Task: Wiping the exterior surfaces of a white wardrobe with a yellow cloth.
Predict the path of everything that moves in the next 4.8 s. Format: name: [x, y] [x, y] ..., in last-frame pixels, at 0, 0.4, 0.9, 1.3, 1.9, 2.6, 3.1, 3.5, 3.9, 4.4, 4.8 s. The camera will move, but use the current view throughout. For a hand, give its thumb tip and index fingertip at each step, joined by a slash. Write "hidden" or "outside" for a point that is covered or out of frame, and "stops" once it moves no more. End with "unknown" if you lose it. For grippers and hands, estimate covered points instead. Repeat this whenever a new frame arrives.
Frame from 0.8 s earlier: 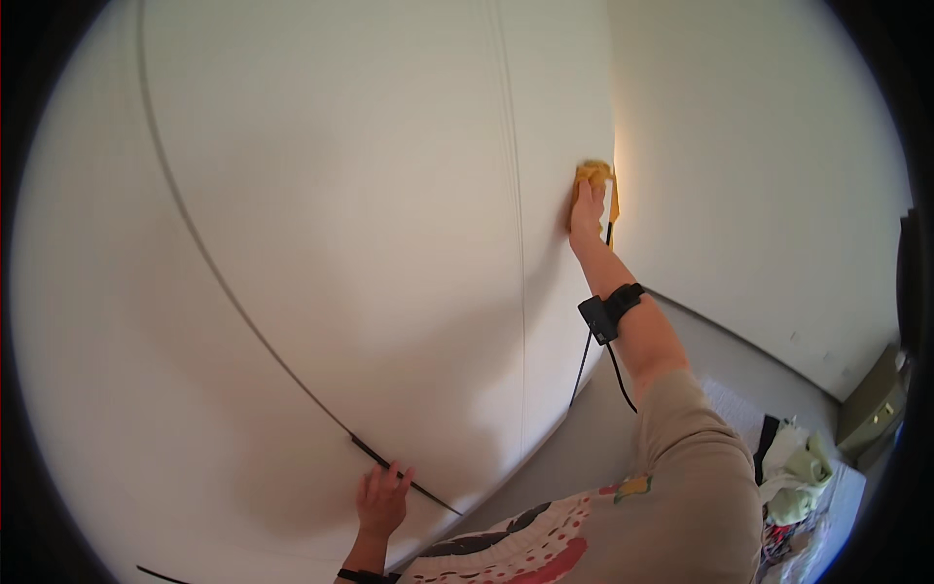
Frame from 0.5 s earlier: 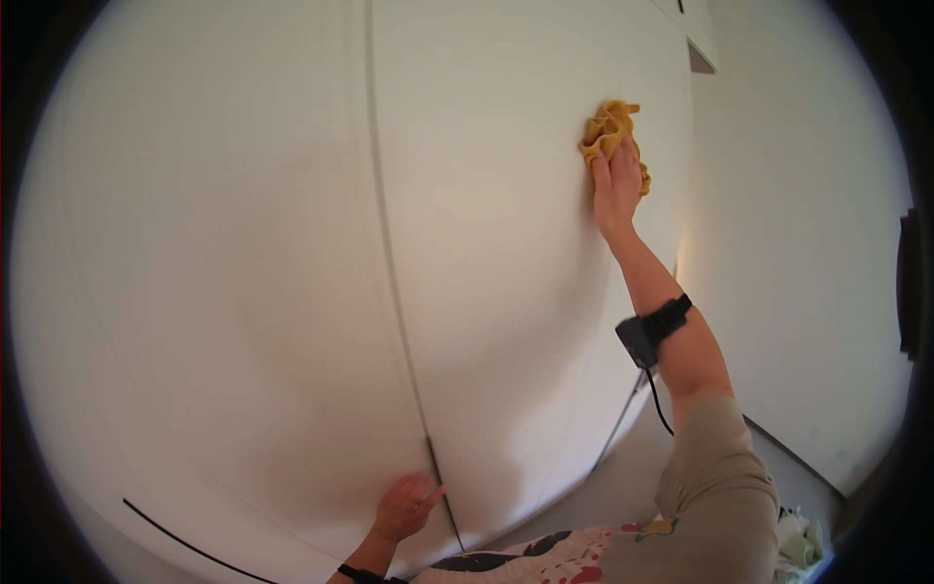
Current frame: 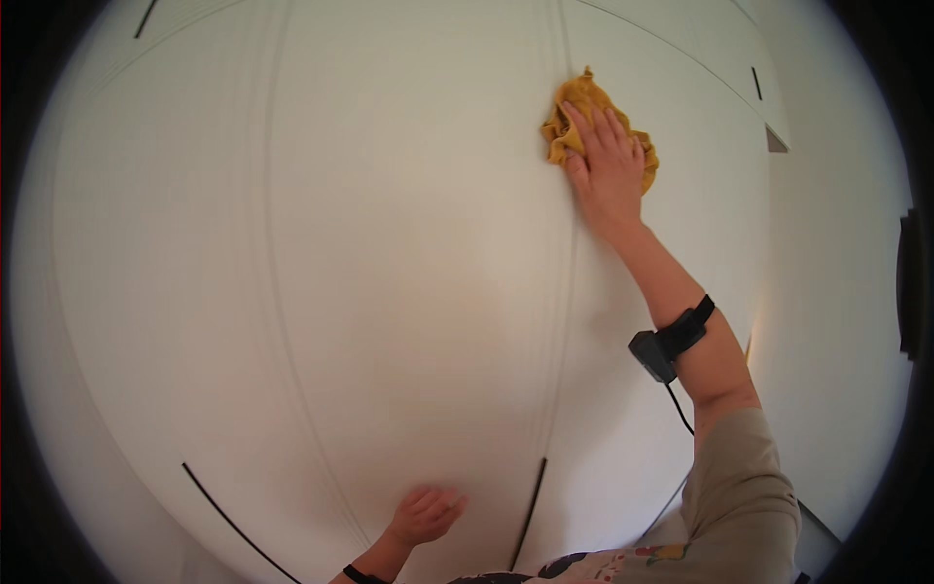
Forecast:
yellow cleaning cloth: [597, 130] [539, 29] [572, 116] [680, 151] [469, 344] [429, 483] [556, 301] [497, 393] [577, 323] [612, 261] [517, 366]
left hand: [449, 504]/[464, 501] [400, 529]/[405, 528] [485, 543]/[490, 541] [449, 541]/[455, 533] [425, 562]/[429, 562] [460, 564]/[464, 564] [460, 562]/[465, 562] [441, 547]/[452, 539] [443, 556]/[454, 548] [441, 555]/[452, 552] [436, 541]/[448, 535]
right hand: [571, 153]/[569, 108] [498, 51]/outside [522, 188]/[508, 115] [607, 152]/[620, 103] [440, 364]/[408, 326] [445, 493]/[405, 496] [525, 311]/[538, 248] [510, 443]/[472, 433] [540, 370]/[535, 335] [582, 288]/[598, 234] [516, 404]/[493, 378]

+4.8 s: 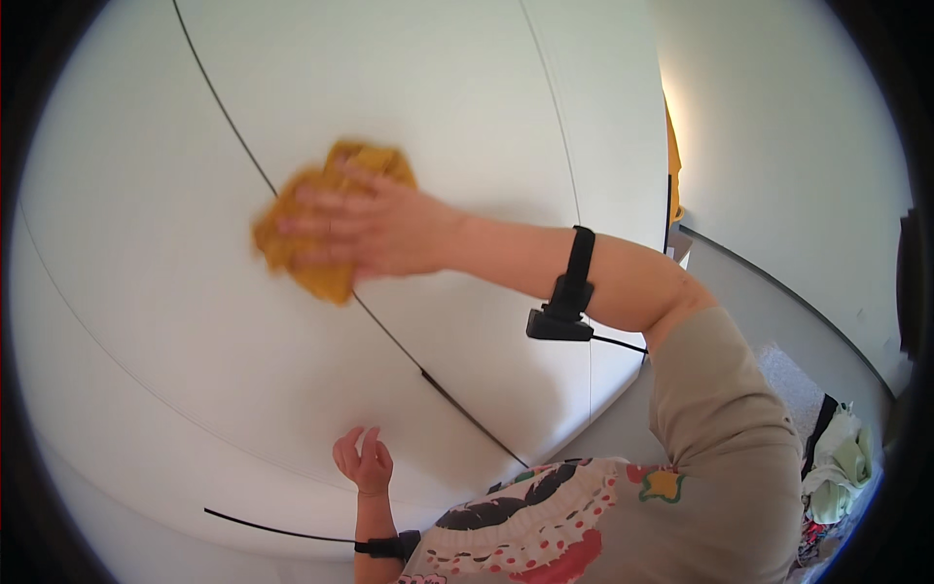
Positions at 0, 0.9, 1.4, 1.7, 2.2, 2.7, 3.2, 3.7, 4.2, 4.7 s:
yellow cleaning cloth: [333, 216] [482, 98] hidden hidden hidden hidden hidden [271, 447] [827, 427] [804, 270]
left hand: [369, 441]/[375, 431] [329, 428]/[309, 410] [308, 489]/[285, 473] [292, 564]/[263, 551] unknown
right hand: [353, 260]/[303, 237] [479, 147]/[454, 98] unknown

